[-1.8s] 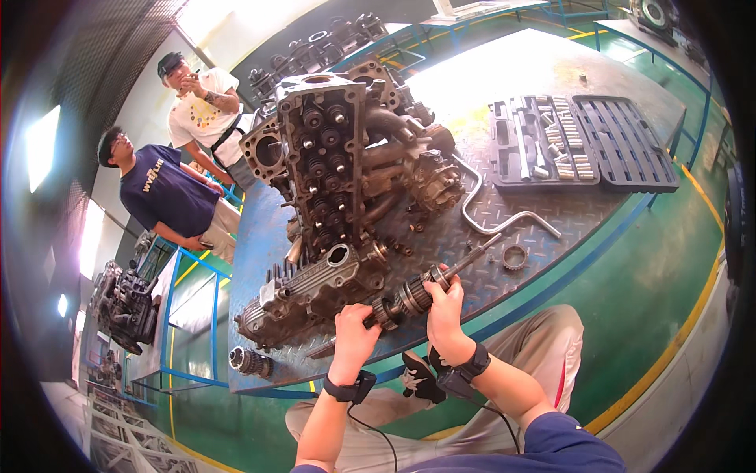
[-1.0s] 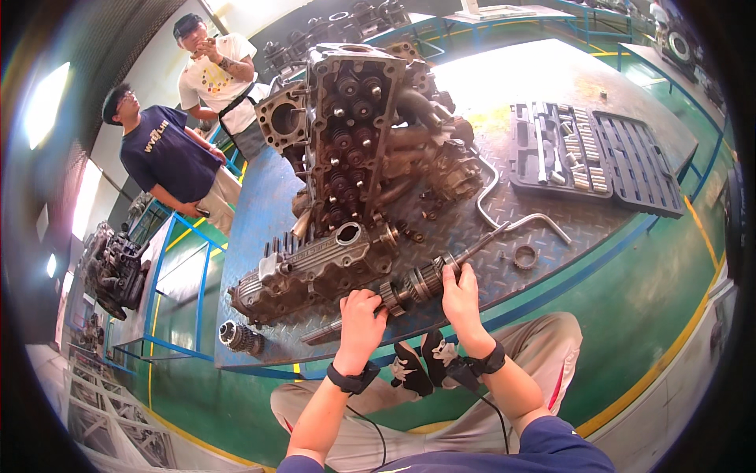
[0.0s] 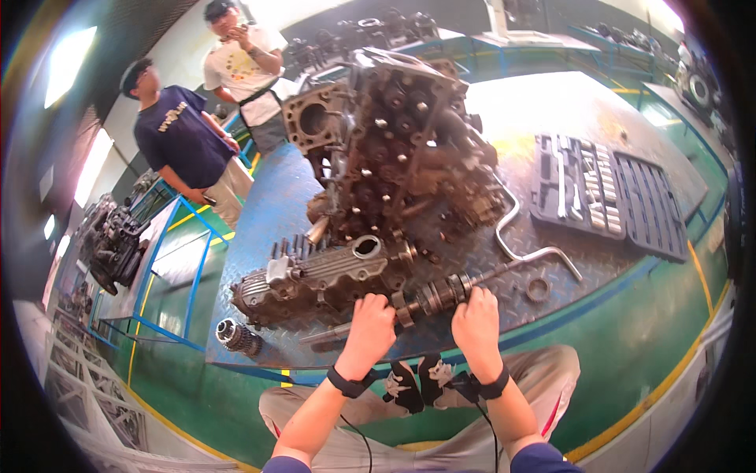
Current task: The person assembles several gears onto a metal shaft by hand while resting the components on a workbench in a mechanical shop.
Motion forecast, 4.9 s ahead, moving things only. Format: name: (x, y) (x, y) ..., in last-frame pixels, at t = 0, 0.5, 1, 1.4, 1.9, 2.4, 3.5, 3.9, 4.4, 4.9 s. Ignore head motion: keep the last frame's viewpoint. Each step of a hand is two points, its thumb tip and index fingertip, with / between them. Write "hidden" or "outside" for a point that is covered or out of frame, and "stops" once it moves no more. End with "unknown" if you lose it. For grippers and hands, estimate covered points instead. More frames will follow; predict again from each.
left hand: (391, 319)/(390, 319) (398, 315)/(395, 310) (371, 335)/(346, 282) (389, 365)/(365, 292) (455, 371)/(451, 302) (439, 422)/(438, 333) (282, 403)/(276, 416) (275, 395)/(281, 409) (283, 398)/(290, 411) (275, 389)/(280, 403)
right hand: (468, 304)/(469, 295) (471, 305)/(474, 297) (514, 271)/(469, 259) (519, 271)/(439, 272) (489, 359)/(425, 312) unknown

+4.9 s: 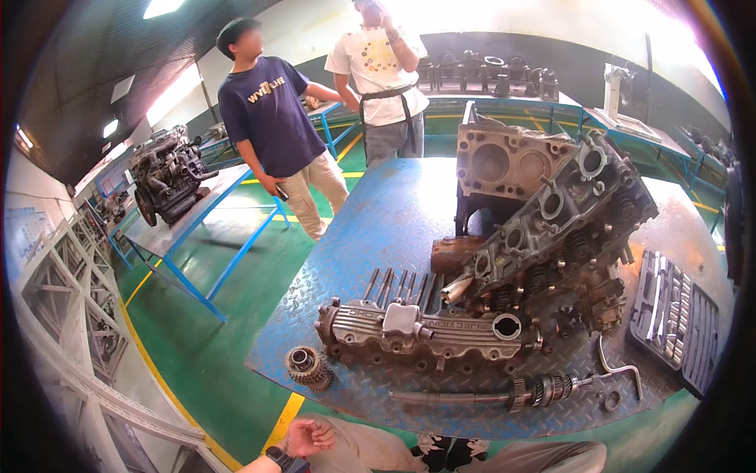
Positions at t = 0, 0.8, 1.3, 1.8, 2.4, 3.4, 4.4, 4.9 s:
right hand: outside (514, 451)/(527, 443) (529, 454)/(541, 446) (524, 455)/(534, 448) (521, 454)/(529, 448) (519, 445)/(524, 440) (521, 431)/(523, 428) (517, 413)/(518, 411)

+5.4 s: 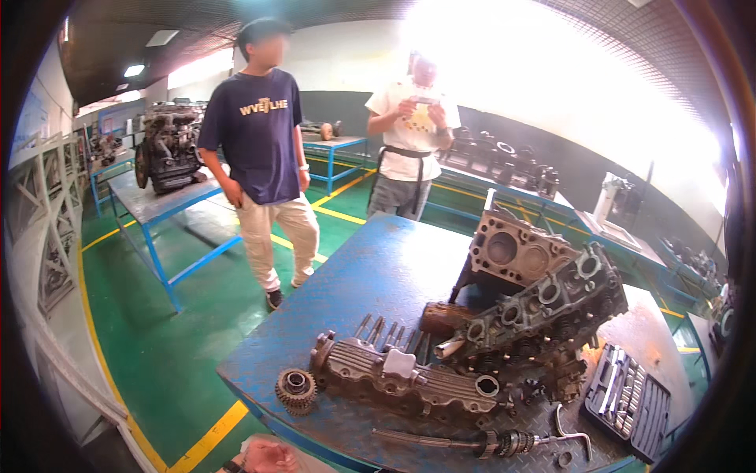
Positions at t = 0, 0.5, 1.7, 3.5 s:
left hand: (277, 437)/(286, 453) (270, 439)/(287, 456) (269, 427)/(276, 445) (257, 426)/(267, 440)
right hand: (498, 458)/(498, 458) outside outside unknown

